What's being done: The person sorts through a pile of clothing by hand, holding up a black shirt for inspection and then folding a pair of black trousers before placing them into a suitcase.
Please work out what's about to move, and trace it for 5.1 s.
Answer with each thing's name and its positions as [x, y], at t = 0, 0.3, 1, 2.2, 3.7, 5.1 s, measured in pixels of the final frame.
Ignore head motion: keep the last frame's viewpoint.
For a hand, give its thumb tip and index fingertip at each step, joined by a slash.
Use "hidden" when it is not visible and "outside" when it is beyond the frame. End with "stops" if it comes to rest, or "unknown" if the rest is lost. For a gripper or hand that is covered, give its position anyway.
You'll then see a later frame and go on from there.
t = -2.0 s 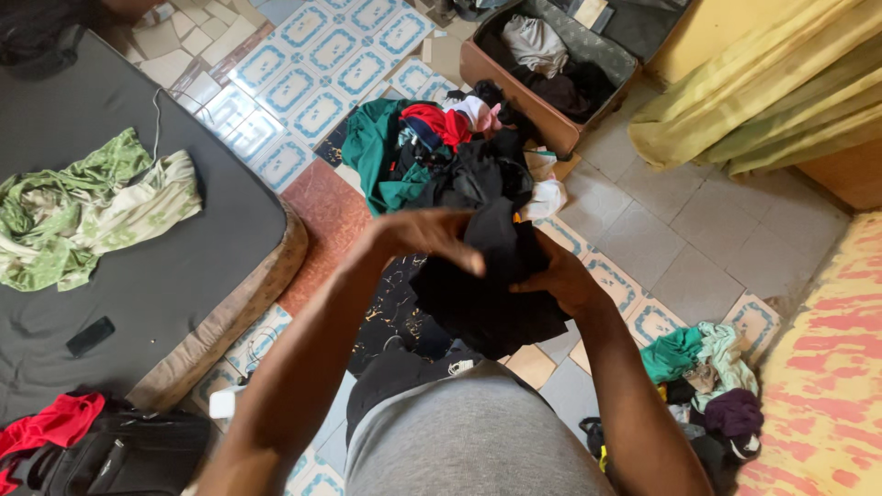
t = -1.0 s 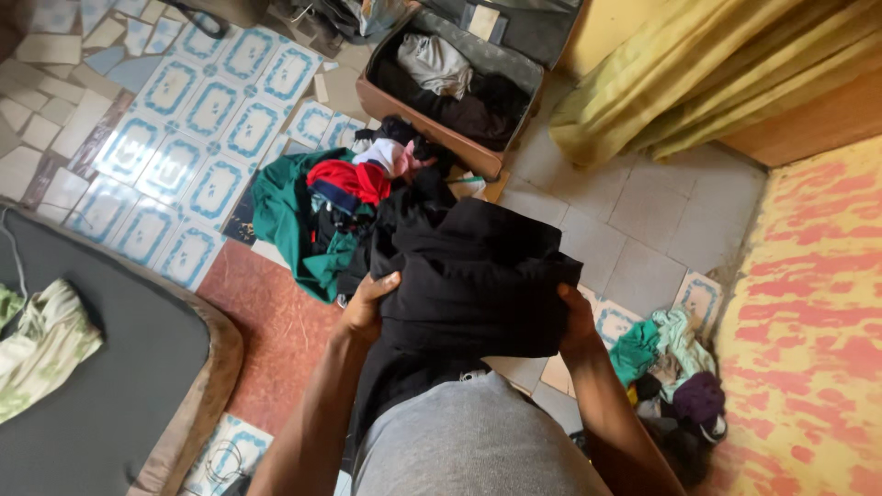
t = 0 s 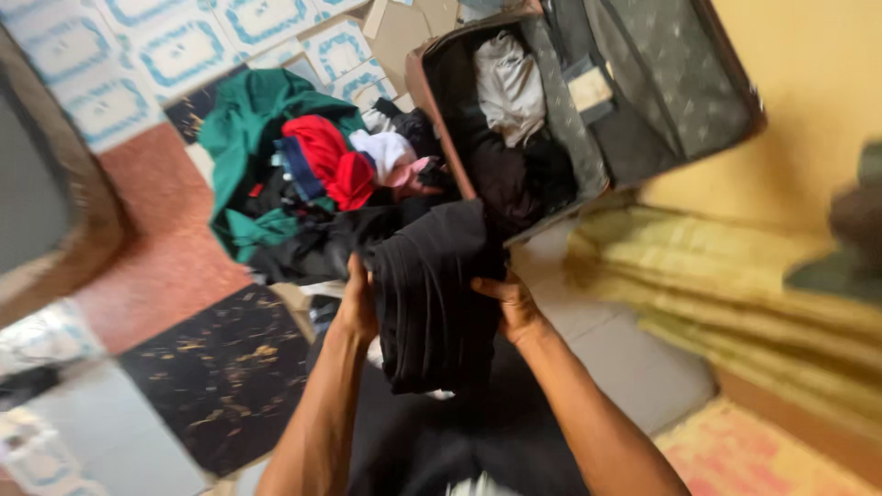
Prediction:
folded black garment: [434, 296] [486, 224] [522, 178] [547, 155] [547, 152] [510, 174]
dark grey jeans: [314, 248] [314, 248] [314, 248] [314, 248] [314, 248] [321, 275]
left hand: [361, 260]/[411, 254] [460, 282]/[460, 269] [491, 191]/[485, 181] [539, 198]/[540, 158] [528, 184]/[538, 167] [397, 296]/[394, 296]
right hand: [476, 284]/[467, 254] [520, 214]/[514, 207] [560, 183]/[548, 178] [558, 197]/[564, 176] [529, 225]/[548, 189] [378, 276]/[382, 243]

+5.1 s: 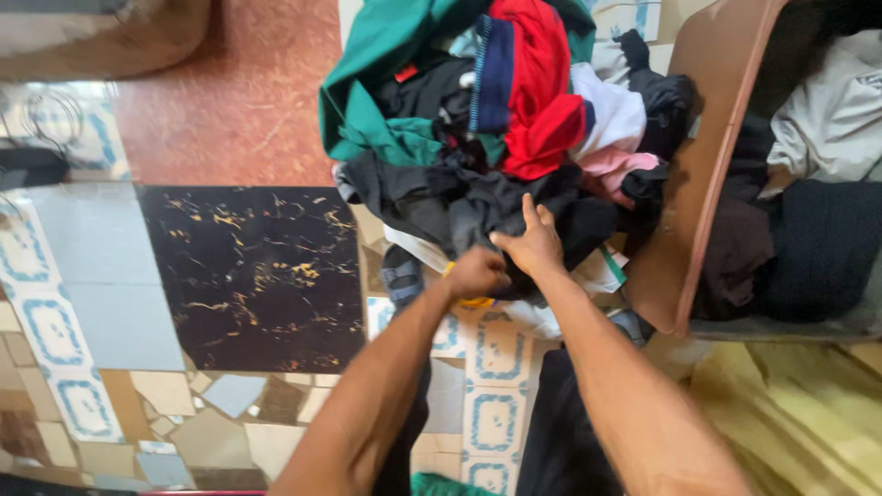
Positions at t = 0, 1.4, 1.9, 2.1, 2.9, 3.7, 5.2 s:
dark grey jeans: [462, 214] [506, 336] [431, 310] [414, 280] [427, 247] [450, 230] [433, 142]
black garment with yellow drawstring: [586, 227] [586, 227] [586, 227] [586, 227] [586, 227] [586, 227] [559, 156]
left hand: [504, 279]/[498, 276] [450, 365]/[475, 364] [414, 276]/[419, 285] [393, 256]/[404, 266] [407, 151]/[408, 166] [406, 165]/[417, 166] [546, 134]/[528, 106]
right hand: [496, 239]/[528, 198] [549, 350]/[530, 337] [467, 326]/[445, 318] [445, 296]/[428, 291] [453, 273]/[451, 267] [483, 275]/[484, 266] [471, 212]/[488, 199]

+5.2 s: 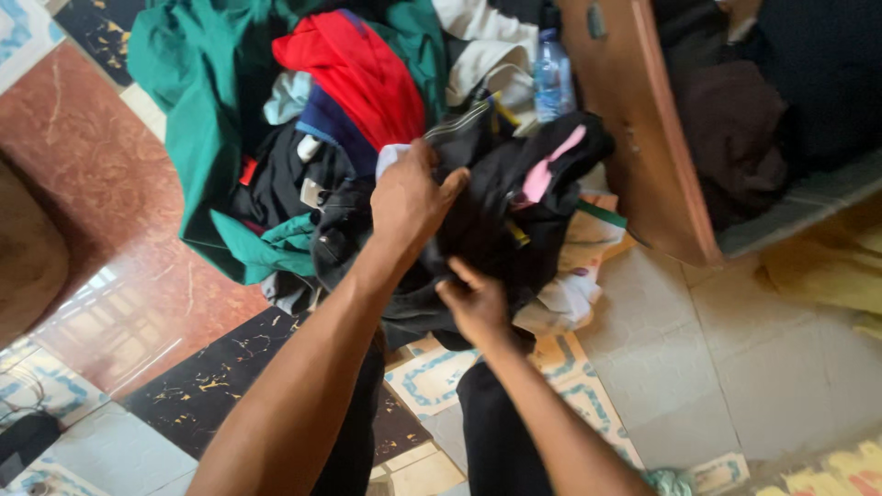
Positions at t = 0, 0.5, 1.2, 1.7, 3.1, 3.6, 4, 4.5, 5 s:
black and white drawstring trousers: [489, 55] [489, 55] [468, 31] [434, 302] hidden hidden hidden hidden hidden
black garment with yellow drawstring: [489, 186] [471, 222] [465, 210] hidden hidden hidden hidden hidden hidden
left hand: [460, 180]/[427, 162] [441, 219]/[442, 206] [446, 211]/[445, 200] [367, 220]/[402, 226] outside outside unknown
right hand: [440, 284]/[450, 259] [488, 183]/[481, 176] [471, 58]/[470, 61] [442, 347]/[444, 312] outside unknown

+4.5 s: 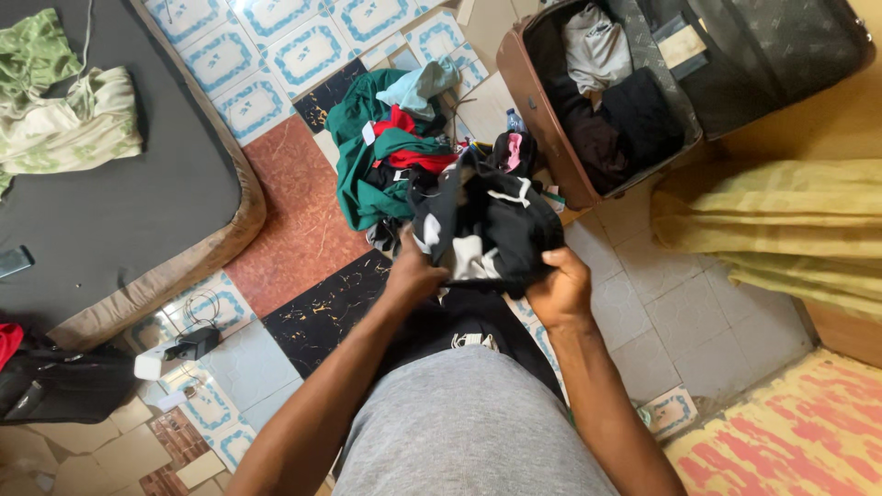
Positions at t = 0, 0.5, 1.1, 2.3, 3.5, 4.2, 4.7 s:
black and white drawstring trousers: [485, 231] [492, 237] [492, 228] [462, 228] [471, 234] [462, 220] [470, 226]
left hand: [440, 258]/[421, 225] [468, 233]/[477, 213] [440, 226]/[432, 221] [455, 210]/[408, 189] [453, 223]/[444, 227] [448, 198]/[463, 196] [450, 218]/[447, 199]
right hand: [547, 253]/[529, 219] [566, 266]/[537, 258] [550, 250]/[557, 239] [505, 272]/[496, 267] [517, 273]/[505, 267] [499, 266]/[494, 264] [514, 232]/[512, 217]

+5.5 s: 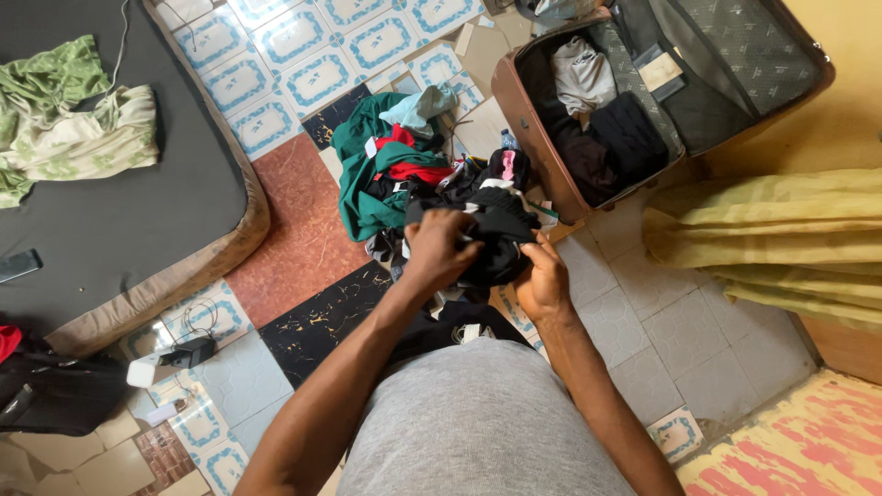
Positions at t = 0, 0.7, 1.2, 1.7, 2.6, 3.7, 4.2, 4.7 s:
black and white drawstring trousers: [485, 234] [491, 254] [477, 253] [478, 252] [489, 243] [485, 250] [492, 243] [481, 246]
left hand: [471, 248]/[464, 219] [434, 237]/[440, 223] [460, 230]/[471, 236] [464, 238]/[485, 235] [472, 248]/[464, 241] [487, 265]/[484, 260] [472, 230]/[457, 237] [469, 220]/[469, 224]
right hand: [527, 243]/[518, 224] [569, 257]/[568, 247] [497, 265]/[515, 232] [514, 264]/[513, 226] [534, 235]/[522, 223] [520, 244]/[505, 235] [530, 237]/[536, 234] [505, 240]/[504, 233]

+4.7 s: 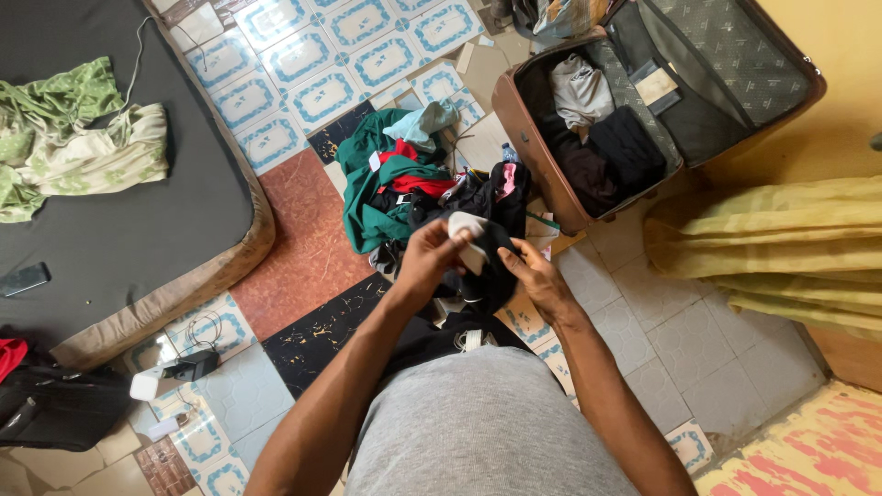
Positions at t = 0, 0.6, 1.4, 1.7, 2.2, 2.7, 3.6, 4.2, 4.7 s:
black and white drawstring trousers: [478, 259] [472, 250] [468, 253] [475, 256] [475, 251] [490, 254] [485, 288] [505, 249] [518, 233]
left hand: [465, 233]/[466, 238] [467, 239]/[466, 231] [465, 242]/[466, 220] [482, 274]/[478, 248] [473, 251]/[478, 252] [481, 256]/[484, 258] [472, 260]/[469, 260] [489, 262]/[493, 223] [487, 218]/[486, 197]
right hand: [502, 252]/[501, 245] [470, 272]/[482, 272] [479, 254]/[478, 263] [517, 235]/[508, 243] [484, 265]/[489, 252] [474, 282]/[483, 267] [502, 268]/[491, 288] [554, 239]/[524, 227] [586, 250]/[537, 233]

